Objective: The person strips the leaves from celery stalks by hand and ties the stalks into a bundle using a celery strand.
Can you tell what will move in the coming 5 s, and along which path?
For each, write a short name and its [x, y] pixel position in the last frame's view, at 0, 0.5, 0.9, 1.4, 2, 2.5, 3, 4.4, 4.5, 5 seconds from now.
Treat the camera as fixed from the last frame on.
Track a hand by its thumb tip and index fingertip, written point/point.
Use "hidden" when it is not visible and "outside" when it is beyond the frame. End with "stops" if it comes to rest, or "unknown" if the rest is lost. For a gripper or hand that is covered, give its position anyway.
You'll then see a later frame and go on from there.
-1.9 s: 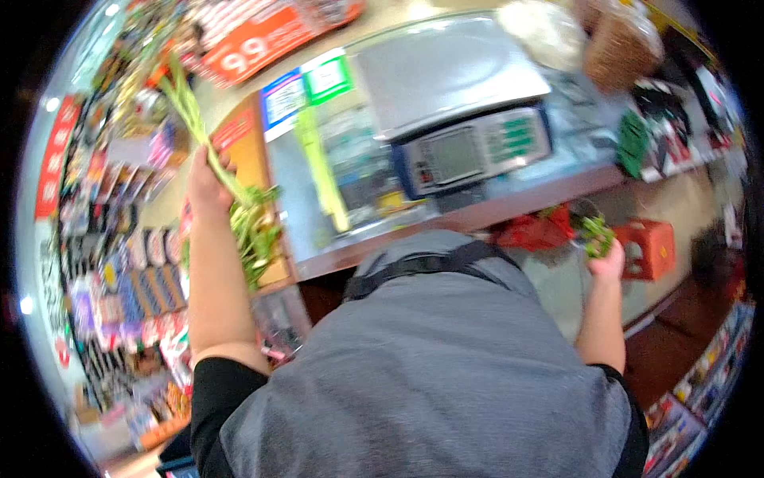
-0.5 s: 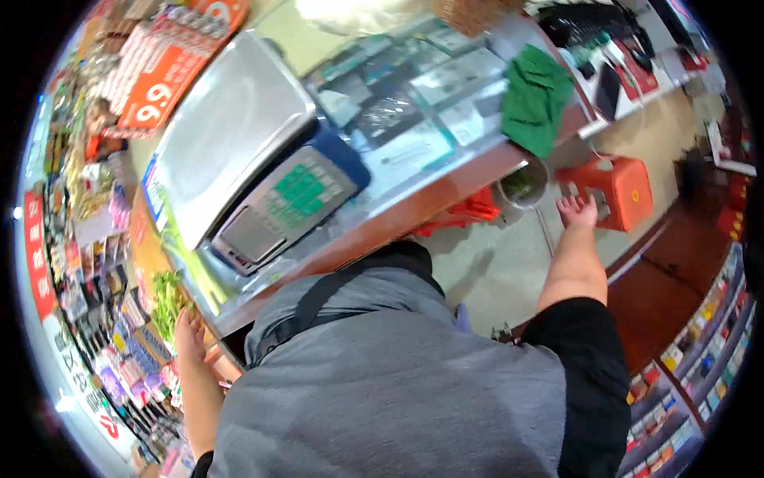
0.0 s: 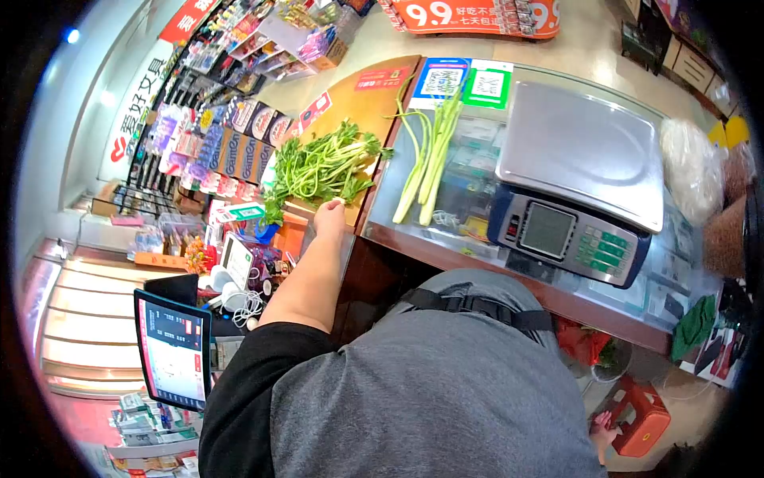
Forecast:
branched celery stalk: hidden hidden hidden [306, 158] [193, 152] [187, 148] [215, 131] [312, 184] [302, 183] [328, 189]
left hand: [344, 200]/[343, 199] [327, 165]/[328, 162] [322, 140]/[322, 137] [323, 153]/[324, 150] [147, 147]/[149, 140] [129, 131]/[133, 129] [193, 132]/[194, 126] [307, 182]/[318, 174] [307, 188]/[320, 178] [333, 209]/[341, 195]
right hand: [623, 420]/[614, 414] [625, 397]/[617, 389] [619, 420]/[612, 409] [650, 397]/[645, 384] [696, 278]/[688, 261] [690, 259]/[680, 246] [658, 203]/[641, 188] [336, 236]/[342, 218] [338, 222]/[348, 209] [342, 188]/[350, 190]

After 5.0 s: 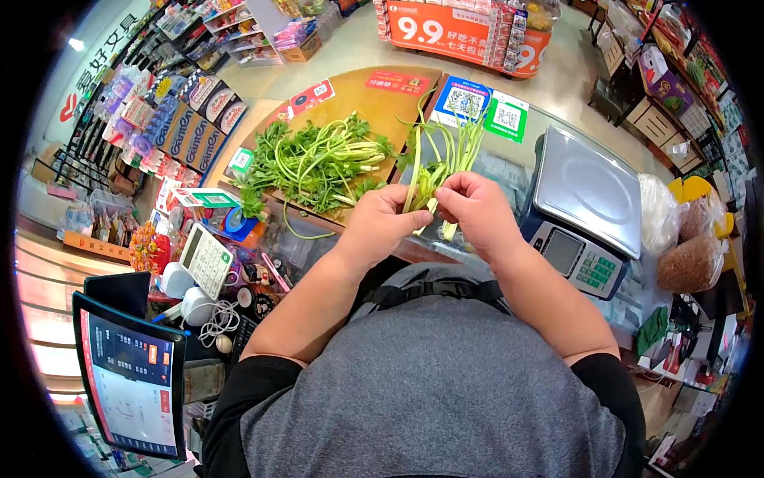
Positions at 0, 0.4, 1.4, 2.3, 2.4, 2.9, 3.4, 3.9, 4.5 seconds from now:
right hand: [436, 193]/[441, 197] [441, 198]/[449, 192] [460, 192]/[453, 191] [452, 204]/[451, 207] [454, 204]/[452, 207] [477, 190]/[470, 196] [465, 204]/[458, 198] [467, 200]/[466, 198] [481, 192]/[480, 195]

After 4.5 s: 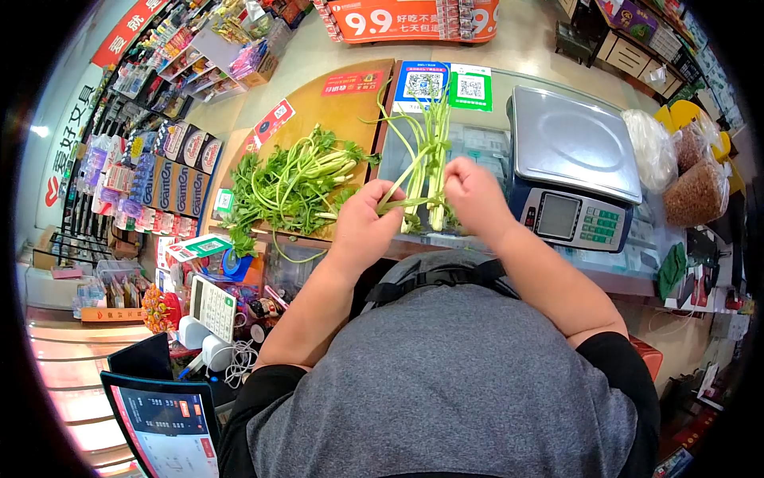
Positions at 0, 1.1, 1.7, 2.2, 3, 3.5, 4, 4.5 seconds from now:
branched celery stalk: [393, 200] [359, 206] [355, 213] [365, 218] [355, 191] [348, 194] [341, 188] [328, 196]
left hand: [401, 212]/[400, 202] [354, 224]/[359, 213] [341, 227]/[347, 215] [349, 231]/[354, 220] [357, 204]/[361, 194] [345, 209]/[351, 201] [332, 204]/[338, 197] [312, 209]/[316, 199]
right hand: [450, 181]/[450, 183] [456, 182]/[452, 175] [461, 200]/[457, 202] [466, 179]/[463, 182] [399, 205]/[394, 198] [455, 169]/[455, 177] [435, 176]/[427, 171] [455, 184]/[450, 185]

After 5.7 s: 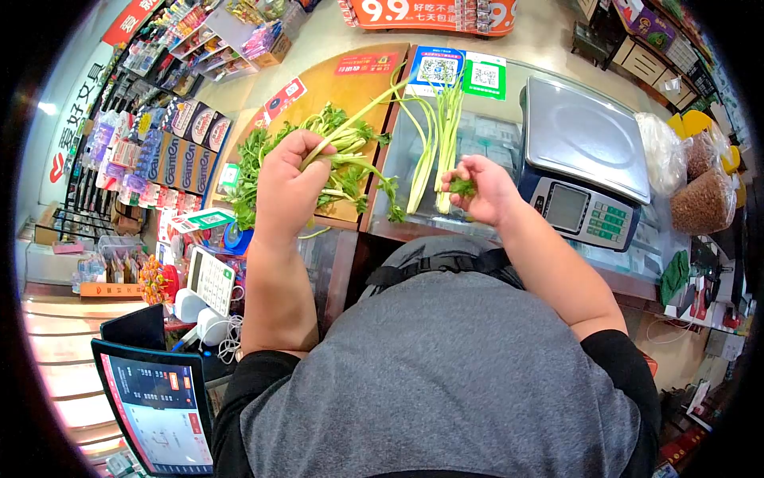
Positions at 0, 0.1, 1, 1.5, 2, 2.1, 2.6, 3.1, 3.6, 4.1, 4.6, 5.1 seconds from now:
branched celery stalk: [333, 143] [331, 141] [359, 158] [330, 127] [314, 120] [315, 121] [318, 125] [333, 121] [365, 117] [373, 126] [379, 139] [395, 156]
handful of celery leaves: [461, 188] [455, 188] [464, 185] [469, 184] [458, 188] [456, 189] [445, 193] [481, 169] [455, 177] [416, 189] [426, 193] [438, 180]
left hand: [323, 163]/[329, 156] [326, 159]/[332, 151] [349, 168]/[355, 164] [320, 149]/[327, 143] [303, 130]/[310, 124] [305, 133]/[310, 128] [311, 139]/[314, 134] [326, 140]/[329, 133] [366, 122]/[367, 113] [381, 134]/[381, 126] [380, 149]/[383, 140] [396, 166]/[398, 155]
right hand: [461, 162]/[463, 169] [441, 166]/[441, 175] [443, 168]/[440, 169] [463, 158]/[463, 168] [429, 189]/[425, 193] [432, 187]/[430, 190] [446, 187]/[445, 189] [492, 149]/[484, 151] [393, 164]/[399, 147] [406, 168]/[400, 167] [413, 179]/[412, 180] [430, 181]/[427, 176]

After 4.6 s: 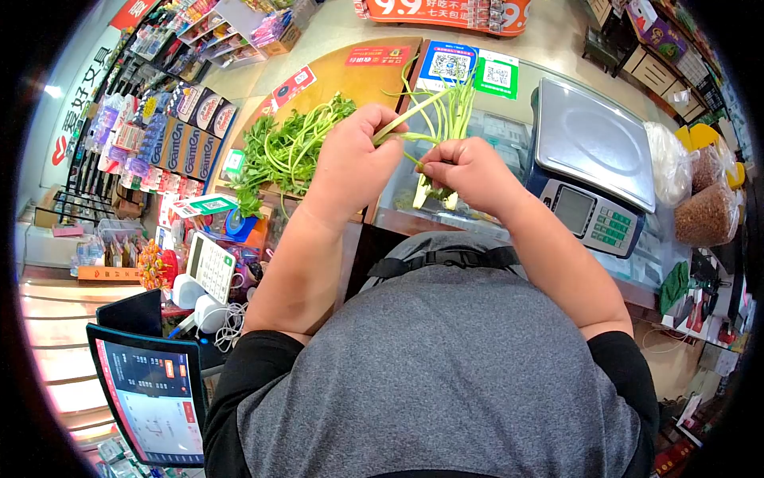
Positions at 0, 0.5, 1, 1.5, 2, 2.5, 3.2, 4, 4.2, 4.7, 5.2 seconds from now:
branched celery stalk: [394, 129] [408, 147] [390, 126] [380, 104] [384, 107] [389, 110] [430, 142] [424, 145] stops
handful of celery leaves: [437, 188] [450, 174] [467, 180] [441, 186] [440, 155] [436, 171] [529, 187] [533, 176] [529, 173] [517, 184] [513, 181]
single celery stalk: hidden hidden hidden hidden hidden hidden hidden [263, 146] [263, 146] [213, 130] [284, 81]
left hand: [394, 139]/[397, 130] [409, 157]/[411, 147] [391, 136]/[392, 127] [383, 112]/[387, 104] [388, 118]/[390, 106] [387, 120]/[388, 111] [437, 137]/[426, 125] [272, 154]/[263, 156] [272, 156]/[267, 159] [204, 126]/[205, 121] [300, 77]/[313, 67]
right hand: [424, 172]/[424, 173] [441, 175]/[439, 170] [472, 154]/[468, 159] [432, 171]/[428, 171] [426, 159]/[426, 155] [443, 163]/[442, 161] [544, 167]/[541, 170] [548, 160]/[546, 169] [542, 157]/[542, 166] [533, 161]/[530, 173] [517, 158]/[514, 152]

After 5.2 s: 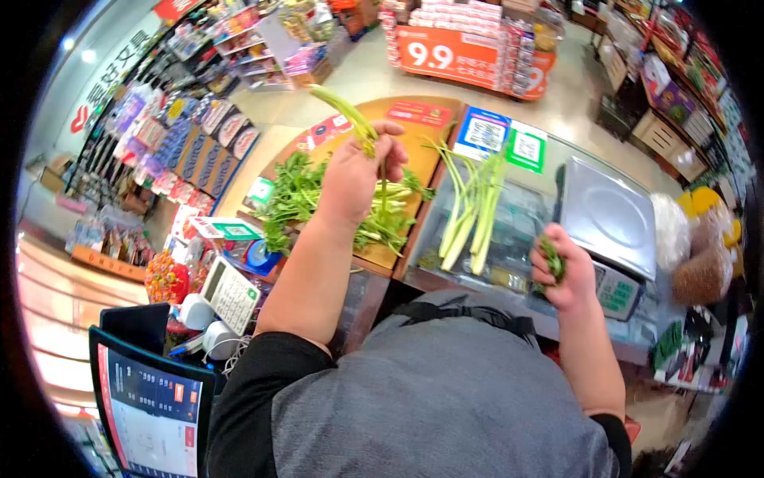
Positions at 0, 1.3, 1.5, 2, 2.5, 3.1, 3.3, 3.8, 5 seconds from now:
handful of celery leaves: [549, 261] [583, 219] [559, 238] [476, 239] [485, 246] [490, 250] [495, 244] [497, 243] [525, 246]
single celery stalk: [368, 137] [431, 151] [396, 123] [455, 137] [474, 182] [488, 189] [503, 199] [501, 204] [472, 167]
left hand: [385, 139]/[398, 131] [428, 153]/[437, 150] [393, 123]/[410, 117] [454, 135]/[481, 134] [484, 216]/[489, 209] [484, 216]/[490, 212] [488, 222]/[492, 216] [493, 223]/[494, 216] [478, 183]/[481, 180]
right hand: [555, 242]/[553, 236] [601, 198]/[597, 206] [571, 200]/[565, 212] [473, 242]/[467, 227] [487, 236]/[478, 232] [488, 236]/[484, 230] [490, 239]/[485, 232] [492, 243]/[490, 234] [525, 226]/[526, 230]

